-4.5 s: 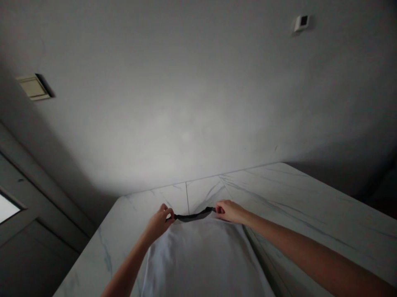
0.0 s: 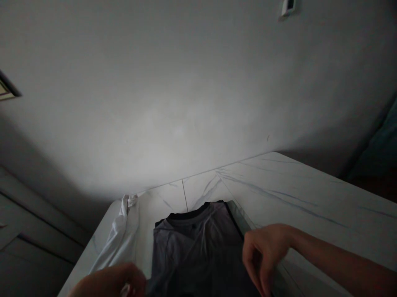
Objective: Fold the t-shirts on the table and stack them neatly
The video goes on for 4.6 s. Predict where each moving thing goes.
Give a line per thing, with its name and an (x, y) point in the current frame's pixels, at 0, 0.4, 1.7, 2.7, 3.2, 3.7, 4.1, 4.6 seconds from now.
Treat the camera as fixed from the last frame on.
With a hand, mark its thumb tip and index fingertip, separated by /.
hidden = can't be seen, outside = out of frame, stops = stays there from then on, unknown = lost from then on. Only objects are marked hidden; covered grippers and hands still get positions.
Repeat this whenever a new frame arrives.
dark gray t-shirt: (198, 256) (202, 265) (35, 128) (110, 218) (116, 226) (119, 227) stops
left hand: outside (166, 220)/(163, 220) unknown
right hand: (249, 279)/(251, 278) (215, 206)/(217, 202) (171, 22)/(180, 29) unknown

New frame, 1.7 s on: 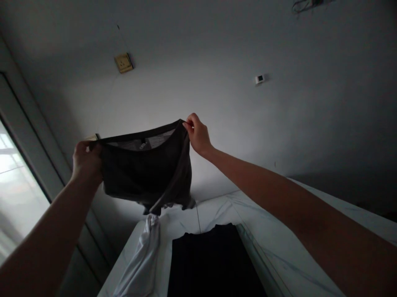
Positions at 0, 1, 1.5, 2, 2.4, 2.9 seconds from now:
dark gray t-shirt: (148, 172) (146, 223) (146, 235) (149, 233) stops
black t-shirt: (211, 264) (211, 264) (211, 264) (214, 262) (213, 269) (213, 276)

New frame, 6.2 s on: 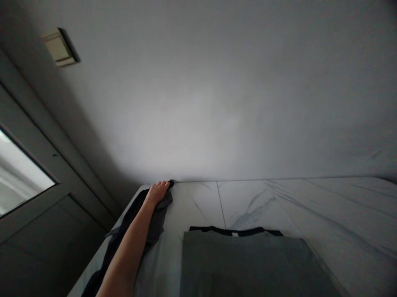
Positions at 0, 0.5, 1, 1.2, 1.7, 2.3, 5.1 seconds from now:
black t-shirt: (121, 235) (135, 255) hidden hidden hidden hidden hidden
gray-green t-shirt: (248, 266) (248, 266) outside outside outside outside (159, 218)
left hand: (165, 188)/(168, 187) (168, 199)/(173, 198) (186, 227)/(181, 221) (192, 239)/(193, 229) outside (209, 243)/(208, 232) (164, 189)/(159, 184)

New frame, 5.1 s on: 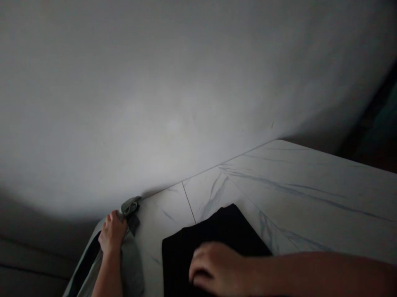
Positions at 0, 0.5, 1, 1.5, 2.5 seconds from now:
gray-green t-shirt: (126, 252) (106, 265) (106, 265) (106, 265) hidden
black t-shirt: (214, 239) (224, 272) outside (229, 285) hidden
left hand: (125, 216)/(118, 212) (163, 232)/(162, 221) outside (181, 240)/(175, 238) unknown
right hand: (203, 255)/(197, 255) (229, 216)/(225, 212) outside (228, 222)/(228, 220) unknown

